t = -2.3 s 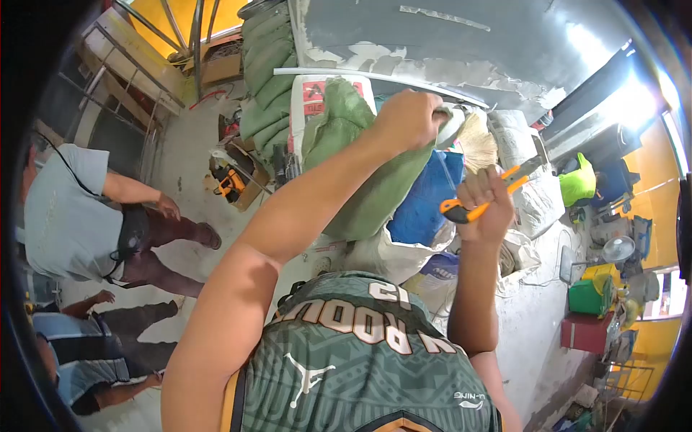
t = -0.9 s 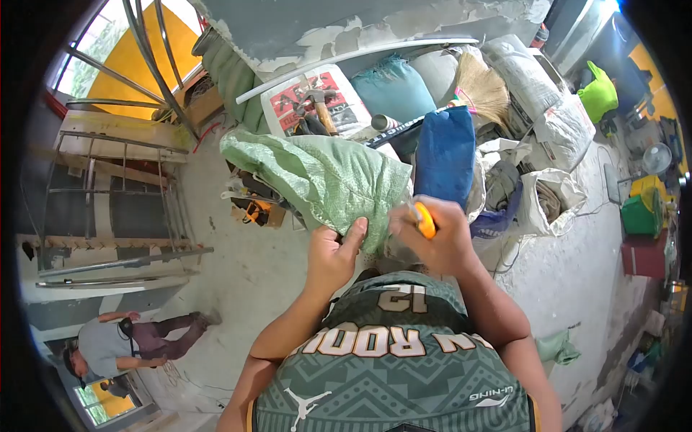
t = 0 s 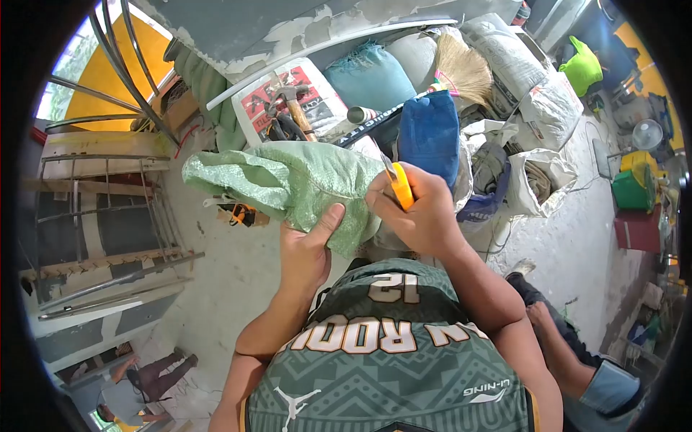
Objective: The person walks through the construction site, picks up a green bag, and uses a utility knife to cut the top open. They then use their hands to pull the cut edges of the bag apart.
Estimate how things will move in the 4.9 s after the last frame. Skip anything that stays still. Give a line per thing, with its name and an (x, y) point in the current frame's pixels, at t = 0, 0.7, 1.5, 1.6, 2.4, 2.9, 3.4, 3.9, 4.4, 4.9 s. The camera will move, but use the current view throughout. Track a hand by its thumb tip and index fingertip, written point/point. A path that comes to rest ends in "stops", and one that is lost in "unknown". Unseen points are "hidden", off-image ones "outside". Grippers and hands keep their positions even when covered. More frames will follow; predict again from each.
green woven sack: (297, 186) (288, 184) (284, 193) (284, 195) (281, 199) (265, 195) (292, 196) (292, 202) (285, 193) (276, 216)
orange utility knife: (399, 184) (359, 205) (364, 197) (357, 205) (368, 196) (400, 155) (421, 123) (400, 128) (387, 101) (404, 91)
left hand: (334, 203)/(328, 178) (350, 219)/(347, 196) (339, 226)/(343, 215) (341, 228)/(345, 218) (334, 230)/(338, 232) (295, 178)/(307, 194) (358, 224)/(339, 246) (362, 220)/(337, 264) (336, 203)/(328, 249) (349, 175)/(358, 192)
right hand: (372, 197)/(383, 193) (372, 206)/(373, 190) (363, 210)/(368, 194) (362, 214)/(367, 198) (365, 210)/(370, 196) (364, 184)/(369, 157) (383, 132)/(397, 144) (360, 140)/(380, 151) (354, 101)/(369, 117) (371, 85)/(377, 101)

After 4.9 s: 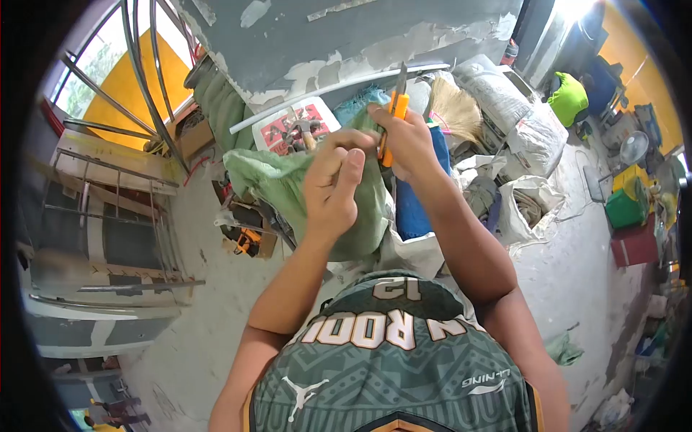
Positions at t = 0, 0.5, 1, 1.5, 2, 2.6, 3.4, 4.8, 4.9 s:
green woven sack: (303, 189) (294, 201) (288, 200) (293, 204) (336, 203) (346, 193) (339, 195) (342, 189) (344, 190)
orange utility knife: (396, 110) (375, 98) (383, 104) (402, 97) (427, 128) (441, 188) (419, 167) (443, 173) (461, 159)
left hand: (360, 148)/(364, 165) (354, 143)/(355, 173) (350, 143)/(341, 176) (352, 146)/(329, 153) (377, 147)/(356, 142) (401, 128)/(390, 120) (394, 124)/(387, 117) (388, 109)/(377, 113) (388, 109)/(376, 114)
right hand: (373, 106)/(377, 118) (353, 106)/(360, 114) (357, 109)/(367, 121) (371, 98)/(379, 110) (405, 127)/(416, 137) (437, 195)/(439, 192) (415, 171)/(425, 173) (445, 185)/(455, 181) (454, 165)/(464, 163)

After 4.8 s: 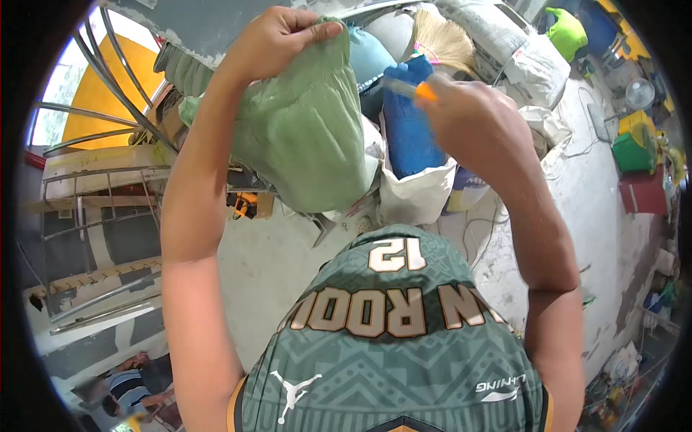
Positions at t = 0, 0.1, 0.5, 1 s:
orange utility knife: (424, 93) (443, 70) (376, 79) (400, 76)
left hand: (342, 28)/(332, 37) (341, 28)/(331, 38) (339, 33)/(340, 39) (330, 39)/(333, 42)
right hand: (428, 106)/(441, 101) (433, 78)/(449, 77) (349, 91)/(367, 92) (369, 91)/(385, 101)

